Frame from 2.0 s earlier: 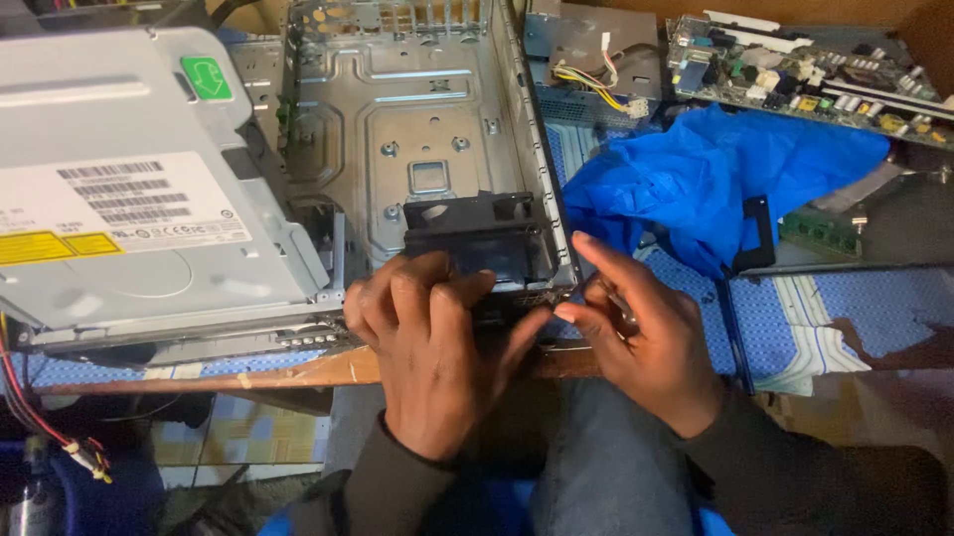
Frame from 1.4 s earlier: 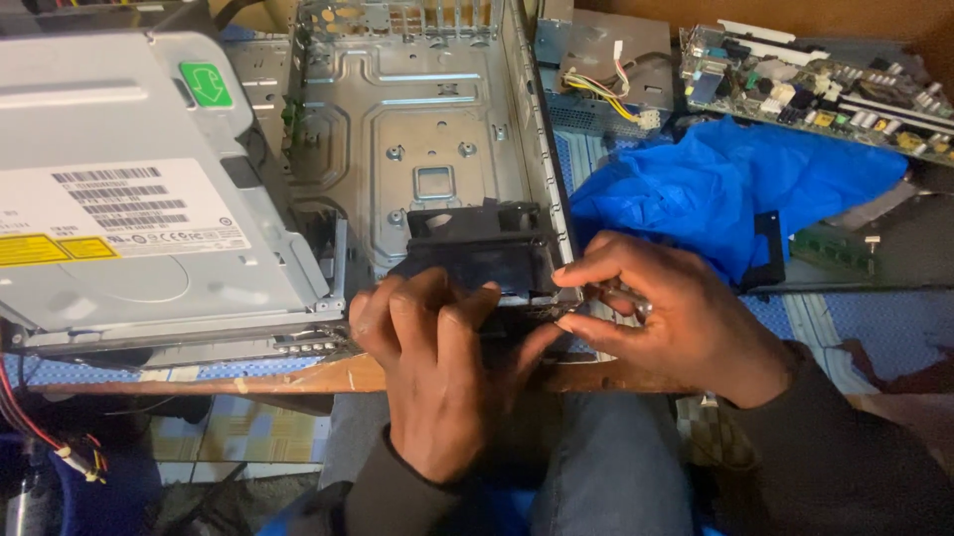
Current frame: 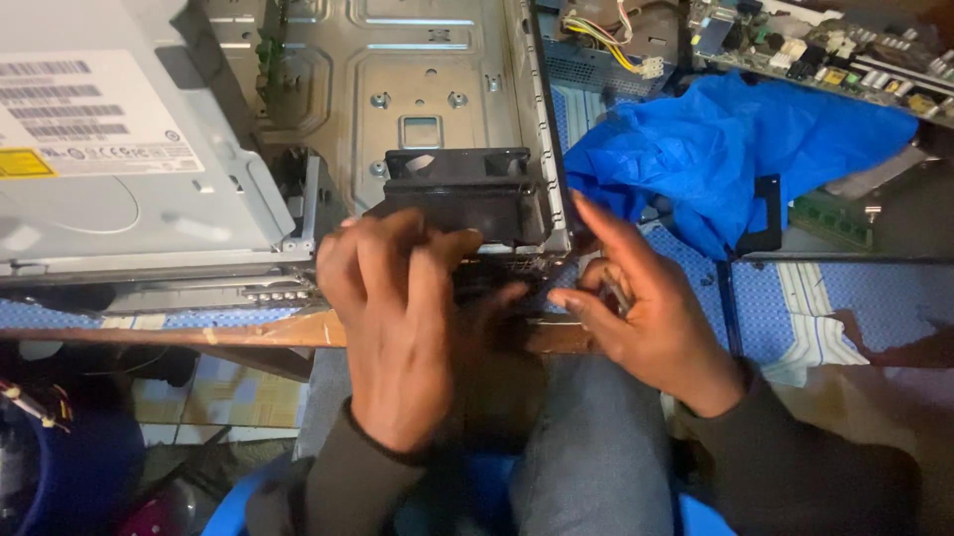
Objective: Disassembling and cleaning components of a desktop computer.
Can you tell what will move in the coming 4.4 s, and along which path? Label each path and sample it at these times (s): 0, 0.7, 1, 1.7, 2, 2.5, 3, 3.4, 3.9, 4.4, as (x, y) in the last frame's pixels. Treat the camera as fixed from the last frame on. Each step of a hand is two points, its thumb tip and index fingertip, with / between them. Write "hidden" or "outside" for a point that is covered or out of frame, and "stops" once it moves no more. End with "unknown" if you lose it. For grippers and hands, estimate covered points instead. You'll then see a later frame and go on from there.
open metal computer chassis with DVD drive: (283, 141) (269, 149) (261, 160) (261, 142) (252, 140) (261, 133) (268, 134) (265, 137) (260, 144) (269, 136)
black plastic fan shroud: (459, 197) (433, 201) stops
thin metal screwdriver tool: (614, 295) (587, 282) (586, 275) (586, 260) (576, 274) (592, 281) (583, 286) (579, 284) (575, 286) (560, 288)
left hand: (503, 288)/(464, 229) (413, 338)/(296, 309) (413, 337)/(299, 316) (431, 309)/(288, 286) (435, 310)/(283, 281) (415, 303)/(292, 277) (417, 303)/(295, 272) (419, 306)/(291, 270) (440, 309)/(282, 274) (441, 298)/(287, 274)
right hand: (561, 307)/(579, 205) (531, 299)/(560, 275) (527, 312)/(548, 174) (519, 298)/(533, 239) (522, 301)/(588, 294) (536, 293)/(554, 290) (536, 291)/(544, 283) (528, 300)/(541, 282) (525, 308)/(540, 290) (524, 299)/(545, 294)

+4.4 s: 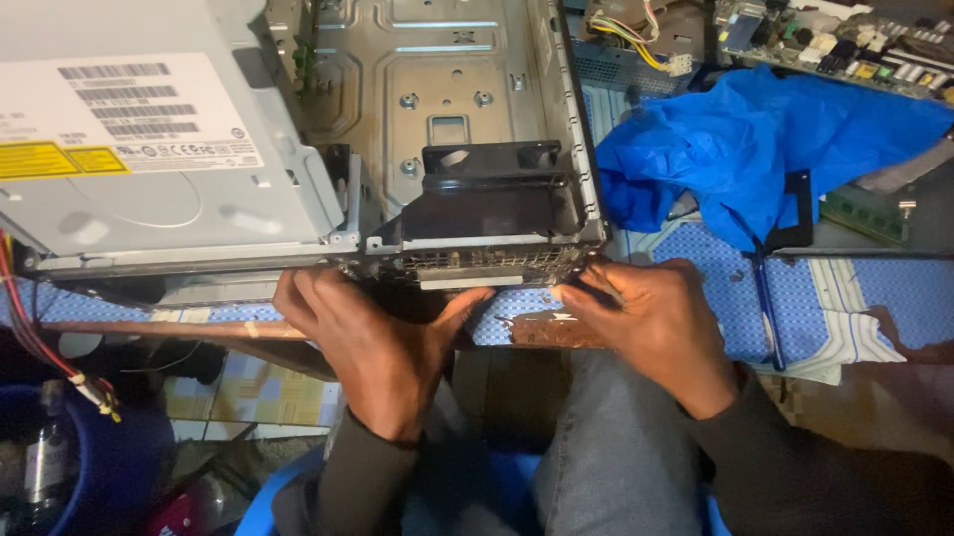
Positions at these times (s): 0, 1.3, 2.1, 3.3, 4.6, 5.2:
open metal computer chassis with DVD drive: (328, 137) (349, 170) (360, 163) (340, 140) (348, 127) (349, 132)
thin metal screwdriver tool: (601, 283) (635, 291) (650, 293) (621, 284) (617, 278) (618, 273)
left hand: (484, 292)/(345, 267) (381, 301)/(360, 280) (352, 299)/(330, 272) (386, 275)/(361, 271) (401, 276)/(369, 269) (402, 279)/(375, 272)
right hand: (565, 294)/(585, 289) (595, 292)/(589, 283) (593, 298)/(605, 297) (576, 287)/(596, 295) (577, 283)/(591, 290) (573, 280)/(581, 269)

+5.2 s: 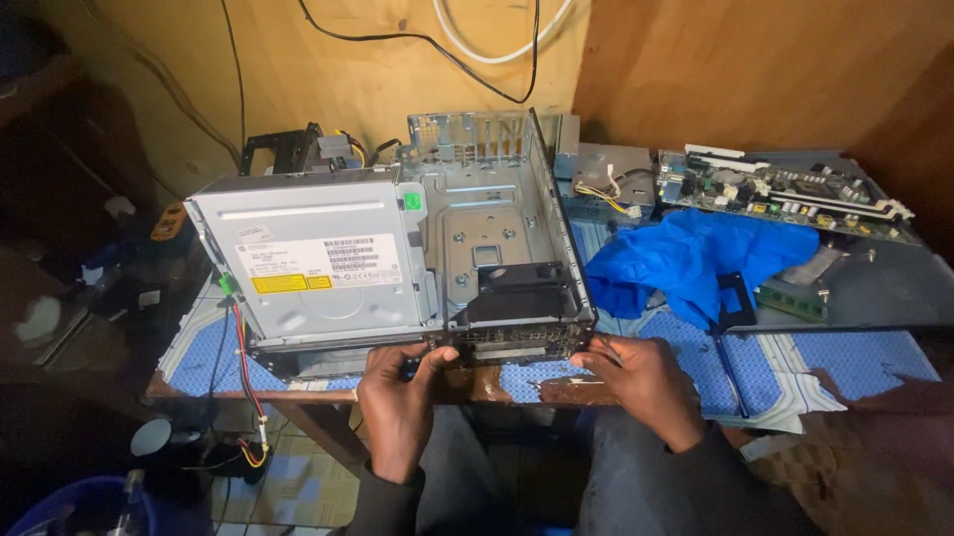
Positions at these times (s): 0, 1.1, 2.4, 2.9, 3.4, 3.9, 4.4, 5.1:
open metal computer chassis with DVD drive: (417, 253) (415, 269) (413, 315) (416, 314) (416, 321) (410, 328) stops
black plastic fan shroud: (520, 292) (511, 287) (518, 317) (520, 317) (522, 329) (503, 342) (491, 349) (516, 354)
thin metal screwdriver tool: (611, 353) hidden hidden hidden (655, 441) (604, 447) (595, 457) (723, 479)
left hand: (451, 354)/(429, 351) (446, 357)/(425, 353) (437, 383)/(419, 382) (467, 424)/(417, 372) (465, 424)/(416, 375) (465, 427)/(411, 375) (461, 430)/(411, 381) (454, 439)/(402, 371)
right hand: (577, 358)/(583, 351) (583, 356)/(583, 329) (596, 426)/(611, 406) (601, 423)/(620, 403) (613, 411)/(626, 388) (564, 427)/(620, 375) (562, 432)/(632, 384) (656, 469)/(745, 388)

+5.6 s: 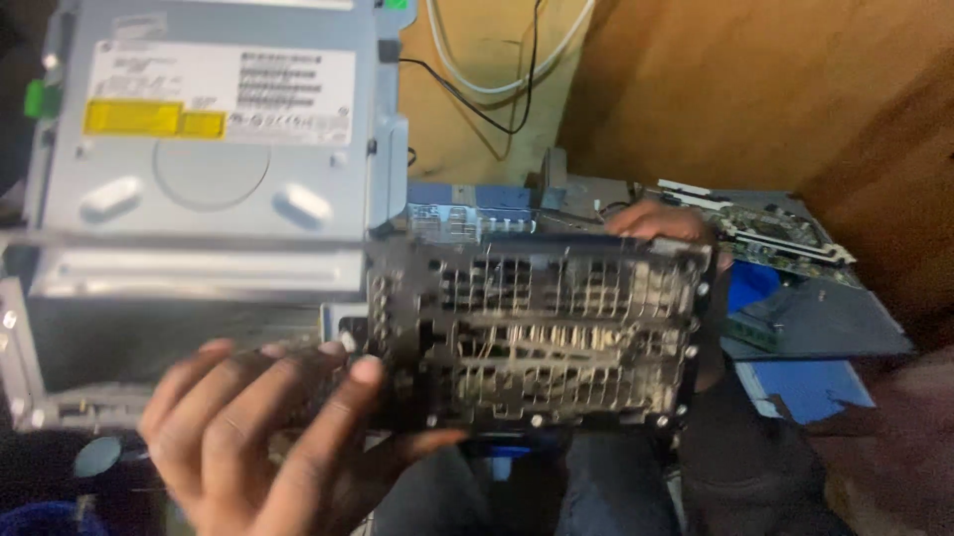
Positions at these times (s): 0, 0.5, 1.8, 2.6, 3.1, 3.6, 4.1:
open metal computer chassis with DVD drive: (365, 253) (379, 240) (344, 274) (332, 202) (277, 116) (311, 185) (205, 103)
left hand: (449, 410)/(364, 365) (424, 407)/(310, 423) (518, 439)/(501, 445) (548, 417)/(568, 378) (589, 426)/(613, 299) (588, 376)/(606, 382) unknown
right hand: (672, 115)/(609, 117) (670, 111)/(608, 131) (743, 266)/(629, 294) (680, 223)/(655, 182) (632, 185)/(616, 160) (564, 195)/(557, 185) (647, 177)/(623, 184)

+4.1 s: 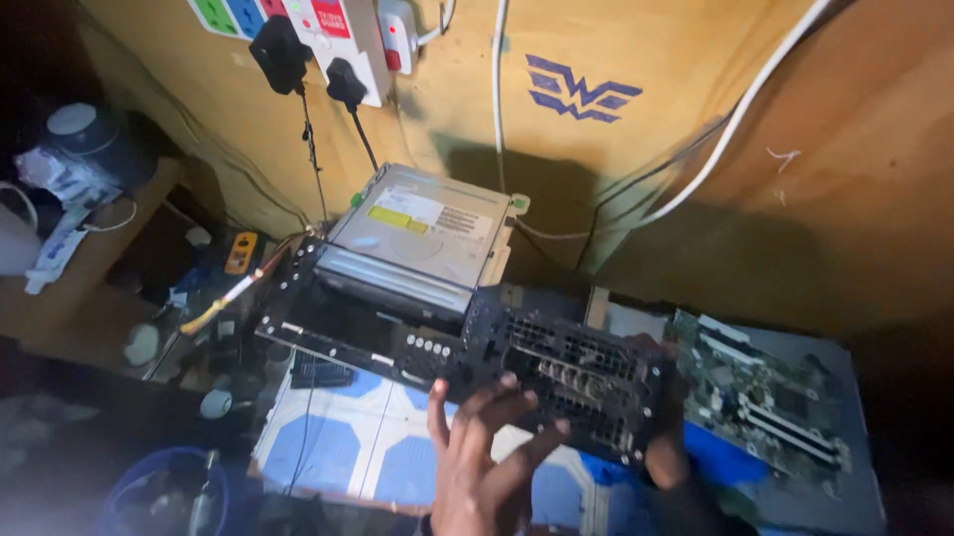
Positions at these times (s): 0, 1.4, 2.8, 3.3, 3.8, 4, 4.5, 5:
open metal computer chassis with DVD drive: (455, 328) (467, 309) (451, 344) (459, 351) stops
left hand: (537, 458)/(562, 434) (497, 416)/(504, 427) (473, 456)/(415, 370) (477, 464)/(419, 382) (479, 468)/(424, 388) (478, 467)/(426, 388) (482, 465)/(418, 373) (497, 428)/(462, 401)
right hand: (619, 359)/(615, 353) (574, 422)/(585, 368) (564, 464)/(592, 429) (571, 493)/(575, 476) (578, 494)/(583, 476) (584, 487)/(582, 470) (650, 495)/(648, 497) (604, 464)/(664, 377)

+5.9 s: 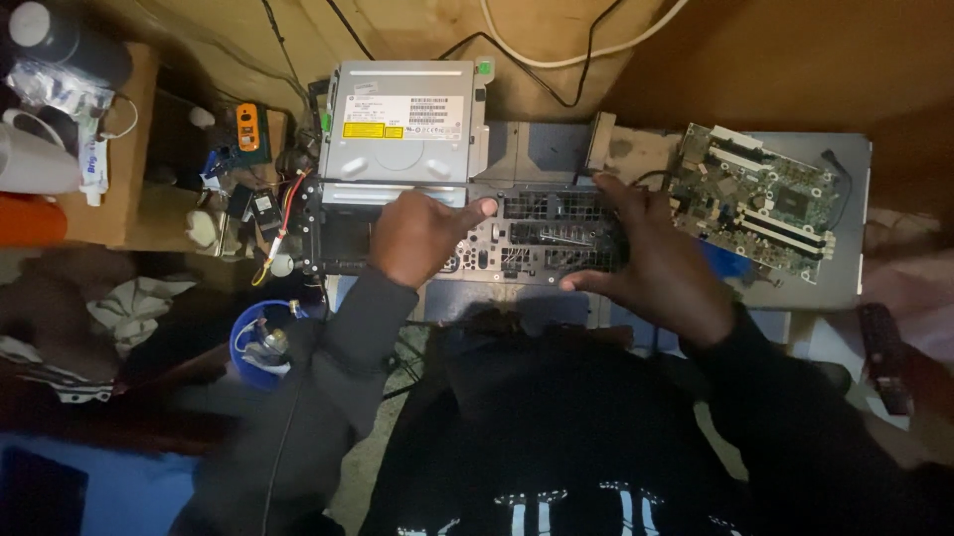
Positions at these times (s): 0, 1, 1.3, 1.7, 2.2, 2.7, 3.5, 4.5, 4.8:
open metal computer chassis with DVD drive: (462, 191) (446, 198) (438, 192) (457, 203) (458, 216) (453, 214) (465, 201) (467, 214) (473, 228)
black plastic fan shroud: hidden hidden hidden (524, 160) (506, 188) (497, 169) (529, 68) (545, 146) (586, 138)
thin metal screwdriver tool: hidden hidden hidden hidden hidden (531, 184) hidden hidden (694, 146)
left hand: (491, 208)/(436, 253) (468, 237)/(456, 253) (468, 233)/(455, 236) (472, 247)/(449, 250) (478, 259)/(459, 265) (475, 255)/(454, 264) (476, 246)/(451, 265) (458, 264)/(440, 258) (435, 249)/(425, 258)
right hand: (561, 291)/(602, 170) (595, 214)/(598, 189) (646, 155)/(632, 160) (600, 147)/(598, 149) (524, 223)/(528, 196) (527, 206)/(534, 195) (574, 157)/(582, 142) (613, 148)/(622, 146) (670, 128)/(671, 134)

